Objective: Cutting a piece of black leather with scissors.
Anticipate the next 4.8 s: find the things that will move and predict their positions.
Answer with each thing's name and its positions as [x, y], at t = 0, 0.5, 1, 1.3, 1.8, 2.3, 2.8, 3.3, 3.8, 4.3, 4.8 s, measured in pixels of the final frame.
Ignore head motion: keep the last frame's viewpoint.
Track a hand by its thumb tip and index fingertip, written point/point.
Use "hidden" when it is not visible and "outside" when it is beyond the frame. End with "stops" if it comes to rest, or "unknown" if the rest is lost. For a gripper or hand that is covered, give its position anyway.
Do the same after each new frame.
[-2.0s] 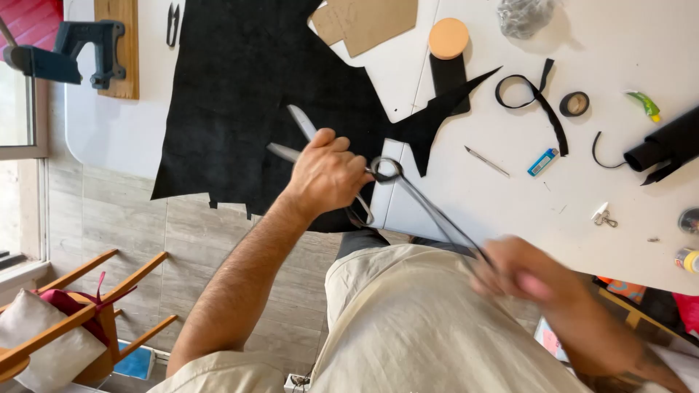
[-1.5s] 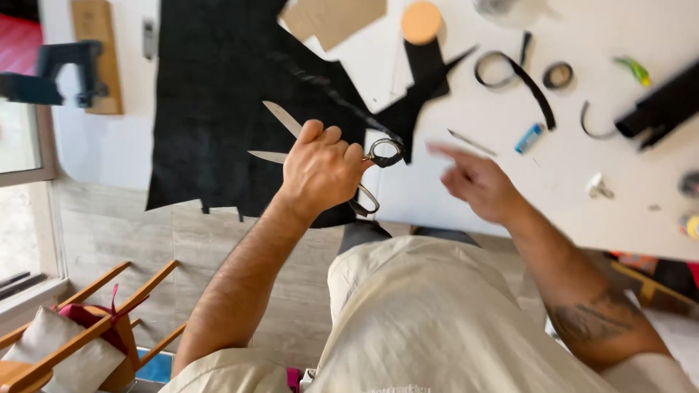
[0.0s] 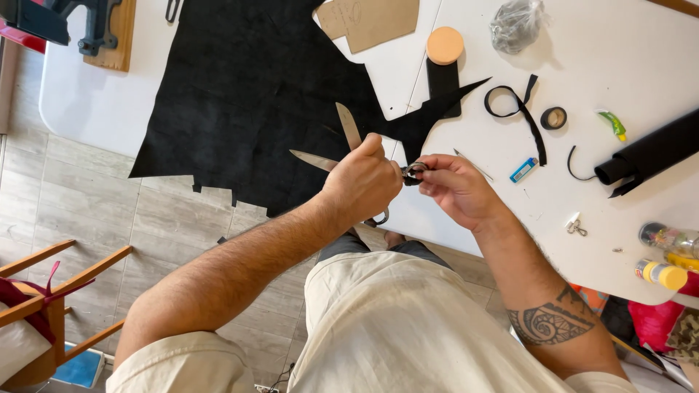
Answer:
large metal tailor scissors: [360, 169] [358, 176] [357, 193] [324, 181] [314, 177] [332, 193] [343, 194] [354, 202] [382, 207] [376, 208] [328, 179]
long crumpled black tape strip: [413, 171] [409, 134] [402, 168] [439, 190] [431, 163] [402, 187] [402, 158] [393, 183] [391, 189] [416, 190] [430, 223]
left hand: [380, 171]/[369, 179] [381, 173]/[372, 180] [407, 200]/[380, 204] [375, 178]/[348, 187] [364, 165]/[339, 174] [382, 190]/[355, 198] [391, 200]/[362, 202] [371, 205]/[364, 210] [395, 222]/[380, 217] [396, 210]/[385, 219] [369, 164]/[348, 176]
right hand: [423, 173]/[419, 169] [423, 149]/[417, 140] [419, 157]/[419, 176] [492, 170]/[472, 194] [436, 227]/[428, 202] [394, 179]/[408, 188] [409, 190]/[414, 194] [412, 216]/[406, 204] [395, 231]/[398, 250] [416, 215]/[413, 207] [415, 245]/[409, 261]

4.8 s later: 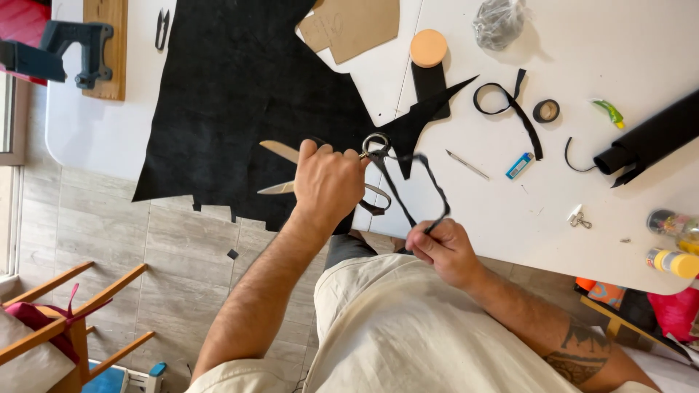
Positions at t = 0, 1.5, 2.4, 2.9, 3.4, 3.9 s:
large metal tailor scissors: [328, 175] [363, 209] [364, 225] [359, 236] [334, 221] [340, 219]
long crumpled black tape strip: [426, 213] [413, 214] [417, 178] [467, 203] [488, 193] [397, 171]
left hand: [366, 159]/[346, 172] [381, 209]/[377, 216] [400, 218]/[381, 227] [400, 243]/[373, 248] [370, 218]/[349, 225] [368, 219]/[356, 228]
right hand: [412, 235]/[408, 251] [432, 228]/[418, 215] [421, 214]/[425, 217] [530, 156]/[535, 162] [454, 221]/[457, 205] [397, 217]/[415, 195]

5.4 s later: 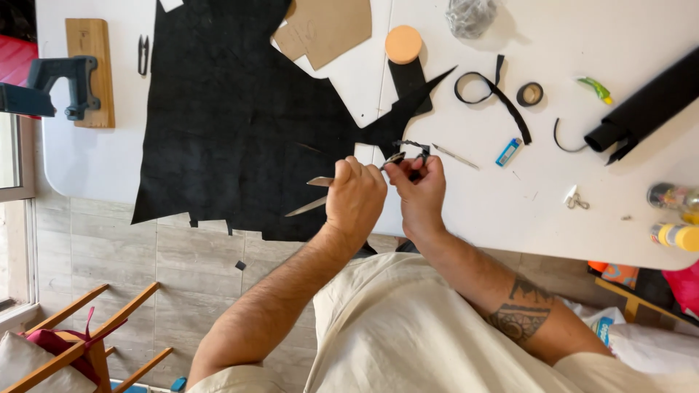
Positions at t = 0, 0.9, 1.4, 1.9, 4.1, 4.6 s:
large metal tailor scissors: [356, 188] [346, 188] [333, 209] [316, 219] [304, 226] [307, 228]
long crumpled black tape strip: [416, 147] [411, 149] [434, 128] [472, 157] hidden [585, 43]
left hand: [364, 173]/[363, 180] [358, 172]/[357, 179] [366, 189]/[349, 203] [343, 209]/[320, 230] [333, 204]/[315, 228] [333, 203]/[320, 227]
right hand: [386, 165]/[413, 167] [392, 169]/[412, 162] [431, 140]/[451, 138] [473, 178]/[463, 202] unknown

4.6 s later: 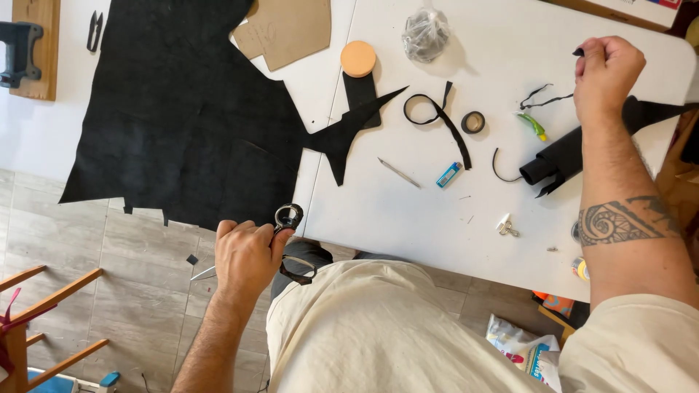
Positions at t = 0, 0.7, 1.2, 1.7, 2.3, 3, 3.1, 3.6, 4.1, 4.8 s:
large metal tailor scissors: [257, 249] [264, 260] [263, 263] [269, 254] [272, 253] [276, 263] [282, 264] [285, 264] [287, 265] [289, 269]
long crumpled black tape strip: [541, 100] [522, 132] [476, 166] stops
small black tape scrap: hidden hidden hidden hidden hidden hidden hidden [494, 235] [497, 336] [497, 336]
left hand: [286, 226]/[270, 249] [300, 238]/[279, 261] [300, 245]/[280, 265] [316, 272]/[287, 258] [322, 269]/[293, 251] [319, 267]/[297, 265] [324, 268]/[302, 267] [330, 269]/[303, 272] [330, 277]/[304, 268] [327, 290]/[299, 275]
right hand: [590, 42]/[582, 51] [577, 65]/[572, 71] [566, 106]/[563, 99] [548, 115]/[547, 130] [518, 175]/[510, 170] [487, 228]/[488, 224] [491, 242]/[488, 227] [494, 231]/[493, 230] [383, 261]/[387, 244] [322, 256]/[319, 230]

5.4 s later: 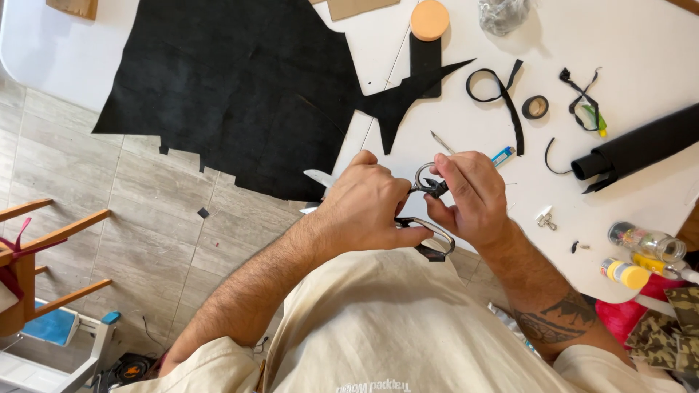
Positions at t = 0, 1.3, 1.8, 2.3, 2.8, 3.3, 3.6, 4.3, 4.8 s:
large metal tailor scissors: [380, 203] [372, 199] [384, 203] [423, 183] [444, 171] [460, 183] [471, 176] [458, 191] [474, 195]
left hand: [427, 235]/[389, 216] [416, 230]/[383, 208] [413, 222]/[392, 206] [340, 201]/[326, 192] [397, 232]/[374, 198] [414, 234]/[415, 204] [414, 235]/[415, 210] [407, 247]/[396, 197] [388, 224]/[395, 207]
right hand: [419, 193]/[434, 155] [433, 235]/[451, 183] [411, 208]/[412, 171] [423, 226]/[415, 215] [435, 224]/[415, 213] [450, 235]/[415, 198] [453, 227]/[423, 202] [422, 241]/[411, 212] [431, 238]/[417, 209]

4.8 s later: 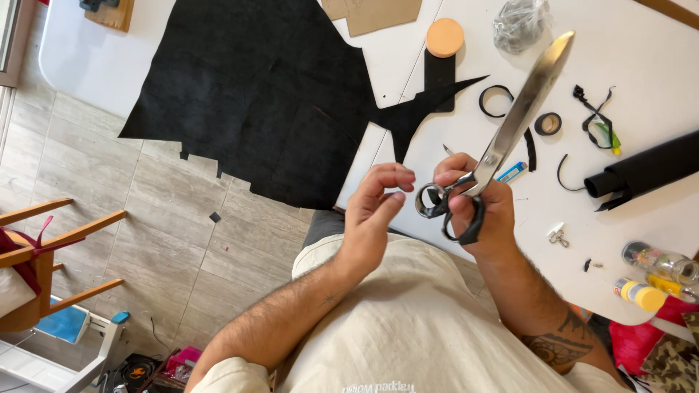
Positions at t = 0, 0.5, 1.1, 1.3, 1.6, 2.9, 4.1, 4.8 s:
large metal tailor scissors: [489, 162] [484, 149] [492, 150] [507, 149] [505, 153] [359, 168] [407, 173] [389, 188]
left hand: [408, 195]/[415, 179] [440, 205]/[431, 162] [433, 197]/[432, 180] [428, 194]/[425, 190] [428, 184]/[417, 182] [378, 175]/[397, 175] [364, 164]/[377, 154] [299, 88]/[391, 101]
right hand: [451, 203]/[435, 181] [469, 177]/[442, 165] [469, 173]/[451, 160] [476, 171]/[461, 156] [468, 176]/[453, 163] [424, 176]/[418, 168] [410, 219]/[401, 204] [411, 228]/[390, 222]

